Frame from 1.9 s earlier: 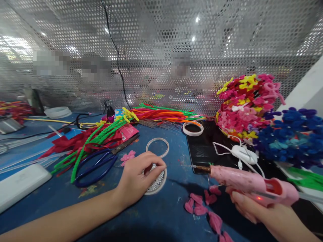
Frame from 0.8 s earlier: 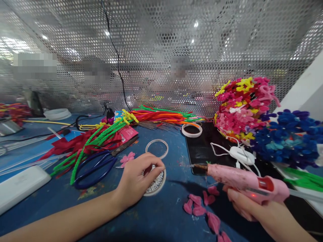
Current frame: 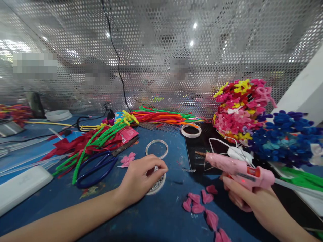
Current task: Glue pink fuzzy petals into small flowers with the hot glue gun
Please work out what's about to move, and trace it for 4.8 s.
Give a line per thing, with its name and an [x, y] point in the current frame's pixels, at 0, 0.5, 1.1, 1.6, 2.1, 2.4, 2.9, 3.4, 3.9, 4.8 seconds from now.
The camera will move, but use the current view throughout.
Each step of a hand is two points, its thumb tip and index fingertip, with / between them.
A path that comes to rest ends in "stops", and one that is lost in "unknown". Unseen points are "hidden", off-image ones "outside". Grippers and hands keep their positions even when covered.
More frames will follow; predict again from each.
pink hot glue gun: [238, 170] [237, 169] [244, 176] [251, 182] [249, 183] [249, 184] [247, 186] [251, 196] stops
thin wire stem: [160, 169] [149, 169] [140, 190] [134, 183] [132, 182] [133, 184] [132, 177] [152, 148] [153, 148] [155, 149]
left hand: [166, 168]/[165, 173] [159, 167]/[161, 169] [145, 195]/[147, 190] [141, 181]/[142, 181] [140, 180]/[143, 180] [141, 182]/[142, 181] [140, 177]/[142, 175] [157, 148]/[156, 142] [157, 146]/[155, 142] [159, 147]/[156, 145]
right hand: [223, 180]/[241, 205] [221, 178]/[224, 191] unknown

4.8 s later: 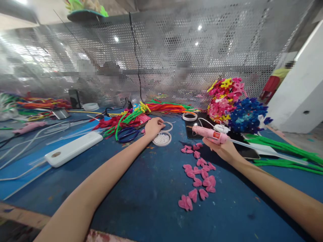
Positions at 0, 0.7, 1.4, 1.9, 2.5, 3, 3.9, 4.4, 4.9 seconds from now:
pink hot glue gun: [211, 134] [219, 134] [227, 134] [223, 138] [222, 134] [220, 128] [220, 131] [225, 131] [225, 137]
pink fuzzy petal: hidden hidden [188, 147] [181, 143] [184, 146] [198, 143] [199, 143] [200, 143] [183, 141]
left hand: [165, 123]/[163, 123] [180, 142]/[181, 143] [182, 145]/[185, 144] [182, 141]/[182, 142] [185, 146]/[178, 142] [199, 145]/[190, 141] [210, 148]/[198, 137] [203, 141]/[200, 140] [187, 142]/[186, 139]

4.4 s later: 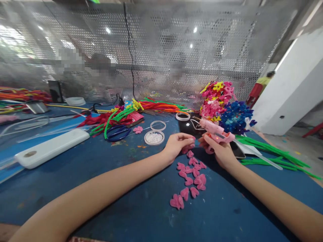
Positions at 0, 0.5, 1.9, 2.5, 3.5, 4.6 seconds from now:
pink fuzzy petal: [192, 143] [176, 140] hidden hidden hidden hidden
left hand: [196, 140]/[193, 139] [180, 142]/[179, 138] [197, 202]/[206, 190] [169, 146]/[177, 148] [180, 162]/[173, 158] [188, 163]/[189, 163]
right hand: [204, 137]/[203, 137] [205, 144]/[203, 147] [207, 139]/[206, 144] stops

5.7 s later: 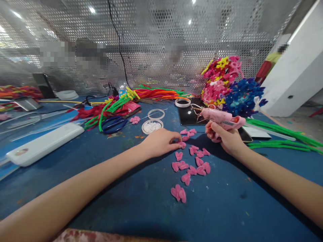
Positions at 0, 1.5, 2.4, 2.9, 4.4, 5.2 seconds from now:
pink hot glue gun: [222, 118] [225, 115] [224, 116] [224, 115] [233, 109] [230, 110]
left hand: [182, 145]/[181, 143] [191, 150]/[189, 145] [189, 152]/[186, 153] [177, 125]/[187, 129] [204, 158]/[195, 151] [184, 169]/[175, 163]
right hand: [209, 125]/[208, 129] [214, 120]/[211, 125] [213, 121]/[209, 126] [213, 122]/[209, 126] [224, 111]/[216, 119] [223, 113]/[216, 120]

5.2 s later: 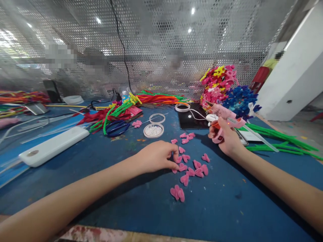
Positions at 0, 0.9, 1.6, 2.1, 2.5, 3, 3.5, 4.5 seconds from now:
pile of pink fuzzy petals: [190, 168] [190, 168] [191, 166] [204, 154] [205, 153] [219, 164] [196, 154] [196, 154]
left hand: [183, 169]/[175, 164] [149, 148]/[147, 153] [199, 180]/[185, 140] [209, 163]/[208, 148] [218, 175]/[207, 141] [232, 175]/[226, 164] [166, 140]/[167, 143] [176, 128]/[179, 132]

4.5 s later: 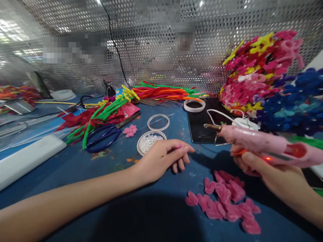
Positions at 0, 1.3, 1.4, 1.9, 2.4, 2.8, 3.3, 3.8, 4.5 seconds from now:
pink hot glue gun: hidden [263, 144] [263, 143] [259, 143] [259, 143] [258, 143] [260, 144] [260, 149] [245, 158]
pink fuzzy petal: [179, 146] [186, 154] [186, 154] [196, 162] [191, 158] [186, 154] [186, 155] [186, 149] [189, 151]
left hand: [188, 151]/[193, 154] [184, 149]/[191, 151] [184, 149]/[191, 150] [191, 167]/[193, 151] [187, 168]/[195, 166] [186, 155]/[192, 152] [192, 154]/[188, 147] [190, 149]/[183, 149] [190, 151]/[175, 142]

